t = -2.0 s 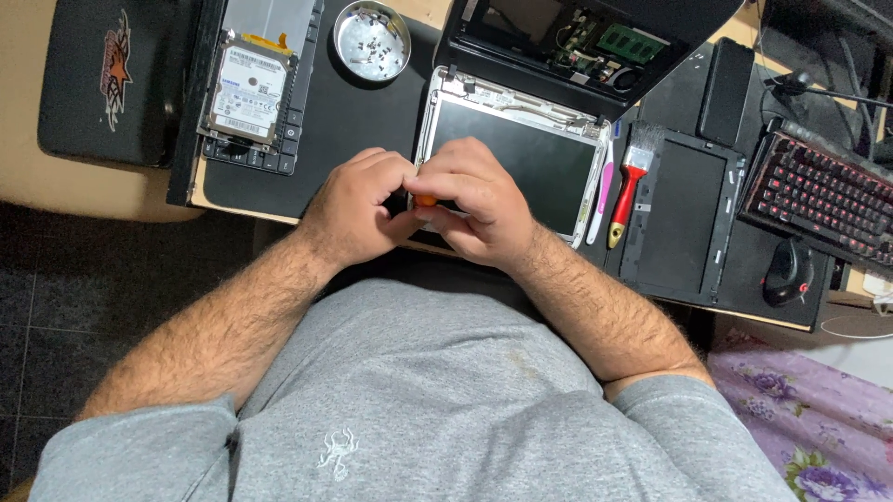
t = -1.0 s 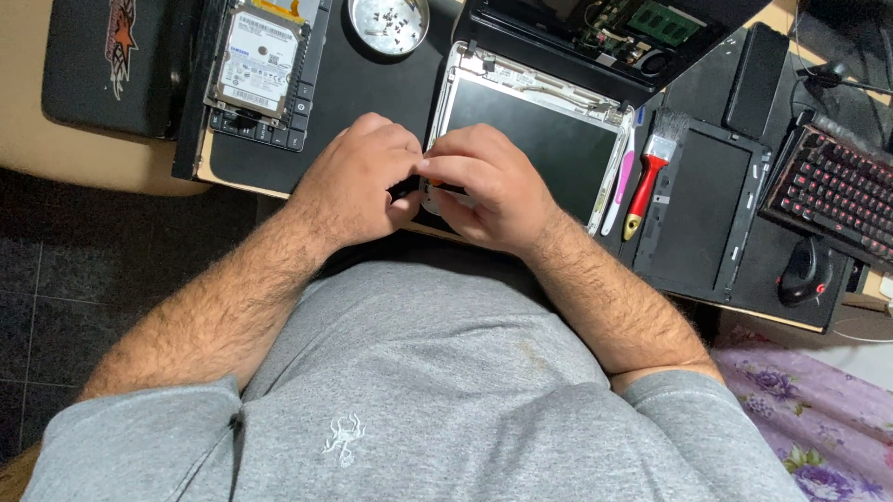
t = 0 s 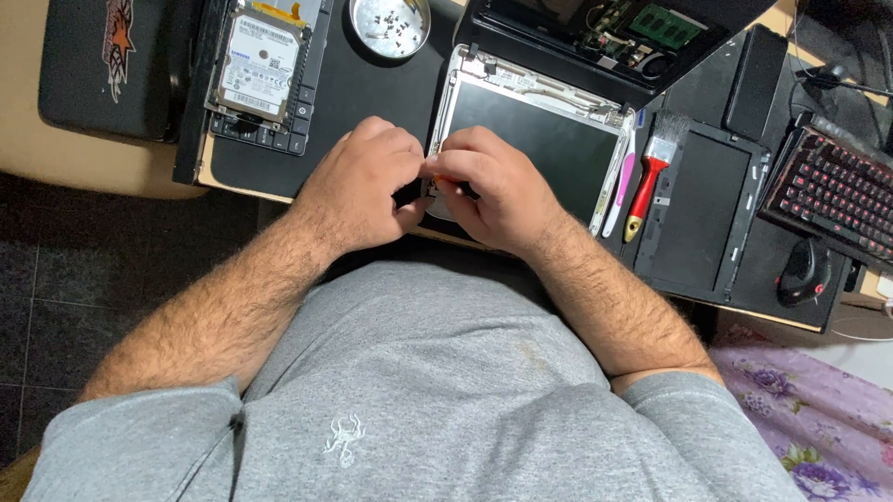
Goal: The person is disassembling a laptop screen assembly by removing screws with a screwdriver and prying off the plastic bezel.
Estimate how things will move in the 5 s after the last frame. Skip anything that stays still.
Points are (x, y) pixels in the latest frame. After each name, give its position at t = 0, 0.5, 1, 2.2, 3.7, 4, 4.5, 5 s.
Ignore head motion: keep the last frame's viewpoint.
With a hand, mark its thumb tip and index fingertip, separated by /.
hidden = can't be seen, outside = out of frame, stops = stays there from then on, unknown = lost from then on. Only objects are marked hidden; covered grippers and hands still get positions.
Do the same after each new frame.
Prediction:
orange-handled screwdriver: (438, 179) (454, 180) (456, 180) hidden (744, 57) (813, 65) (529, 79) (490, 60)
left hand: (417, 202)/(412, 188) (427, 199)/(422, 180) (425, 188)/(422, 188) (500, 203)/(512, 202) (440, 191)/(432, 190) (443, 191)/(433, 192) (438, 201)/(435, 186) (440, 207)/(432, 187)
right hand: (440, 175)/(425, 162) (455, 177)/(441, 168) (458, 178)/(447, 169) (509, 198)/(508, 196) (718, 56)/(728, 50) (795, 81)/(816, 27) (521, 84)/(527, 55) (483, 58)/(486, 37)

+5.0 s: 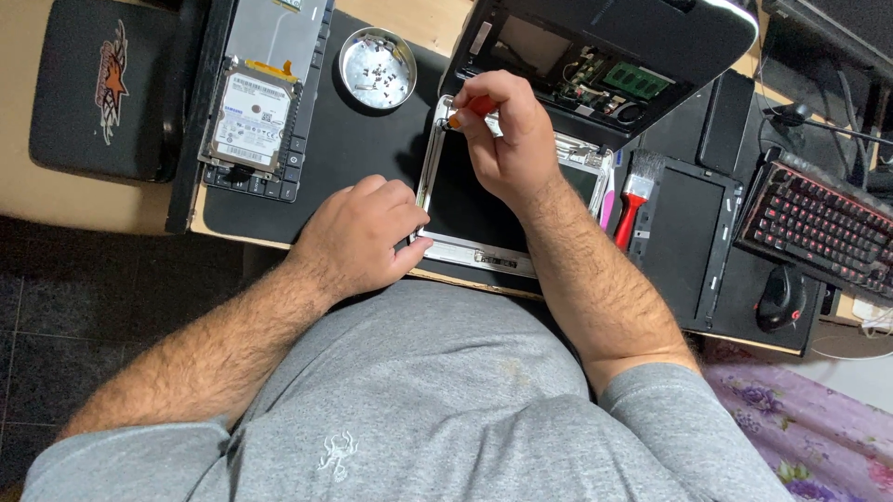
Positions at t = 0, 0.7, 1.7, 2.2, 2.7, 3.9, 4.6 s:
orange-handled screwdriver: (472, 110) (471, 114) (476, 108) (470, 105) hidden (454, 134) (457, 127)
left hand: (427, 244)/(419, 226) (426, 243)/(418, 223) (491, 434)/(492, 394) (463, 455)/(516, 473) (429, 149)/(454, 213) (440, 129)/(445, 120) (443, 141)/(443, 121)
right hand: (464, 107)/(466, 90) (456, 108)/(462, 99) (452, 106)/(468, 89) (469, 93)/(456, 80) (458, 124)/(443, 98) (440, 131)/(436, 107) (445, 128)/(441, 101)

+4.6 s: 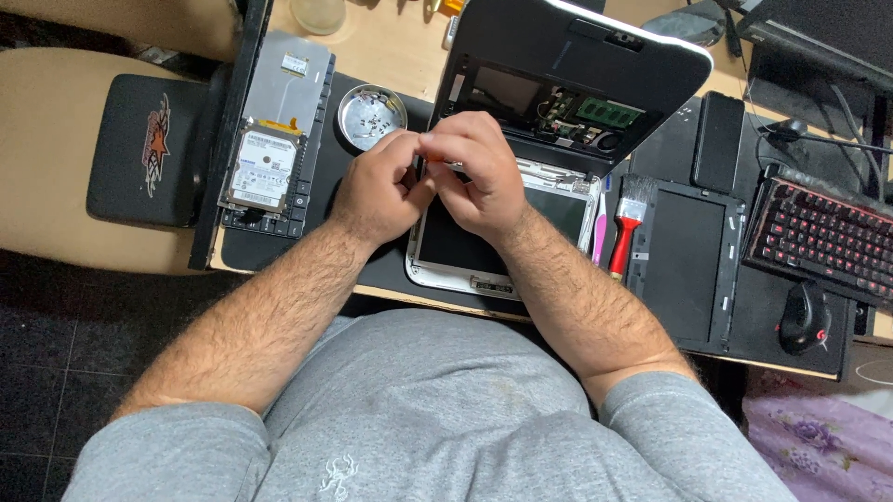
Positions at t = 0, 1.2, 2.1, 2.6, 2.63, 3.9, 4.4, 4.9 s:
orange-handled screwdriver: (434, 163) (431, 167) (430, 168) (434, 166) (435, 166) (470, 145) (460, 152) (462, 156)
left hand: (431, 176)/(429, 159) (441, 167)/(442, 158) (431, 171)/(433, 158) (431, 171)/(445, 163) (432, 172)/(445, 163) (414, 177)/(430, 155) (393, 162)/(416, 149) (402, 166)/(422, 156)
right hand: (424, 165)/(417, 141) (427, 169)/(417, 147) (419, 168)/(419, 152) (421, 164)/(413, 146) (421, 166)/(414, 147) (460, 147)/(463, 107) (448, 154)/(445, 119) (448, 160)/(444, 128)

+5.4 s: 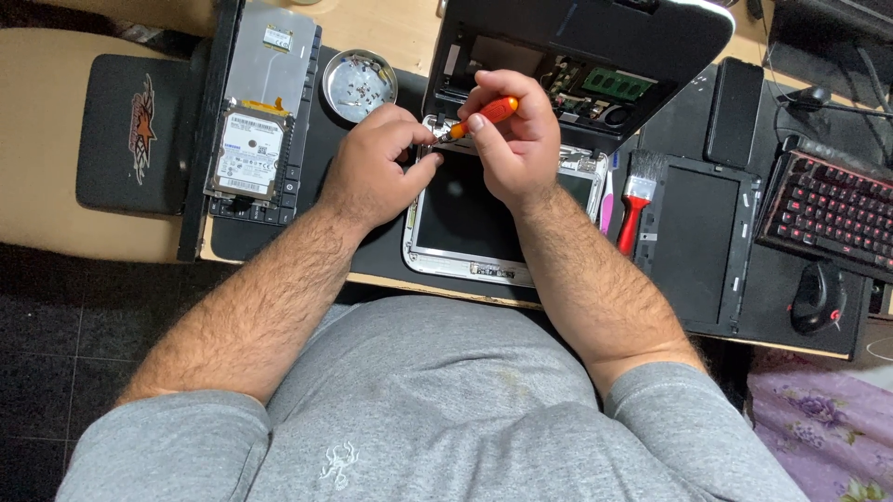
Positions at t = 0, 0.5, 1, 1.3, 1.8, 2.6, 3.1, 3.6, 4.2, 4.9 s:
orange-handled screwdriver: (483, 116) (508, 122) (455, 160) (454, 157) (466, 163) (733, 149) (701, 88) (694, 77) (694, 72) hidden
left hand: (437, 159)/(432, 142) (434, 150)/(436, 148) (432, 143)/(441, 155) (430, 138)/(445, 143) (447, 162)/(454, 150) (442, 172)/(445, 173) (440, 167)/(445, 170) (440, 165)/(446, 169) (439, 165)/(444, 168) (443, 175)/(447, 170)
right hand: (473, 117)/(480, 80) (492, 127)/(481, 114) (443, 146)/(440, 147) (438, 140)/(439, 139) (452, 153)/(455, 148) (718, 144)/(717, 142) (693, 93)/(693, 85) (697, 82)/(706, 84) (690, 79)/(705, 78) (630, 237)/(638, 241)

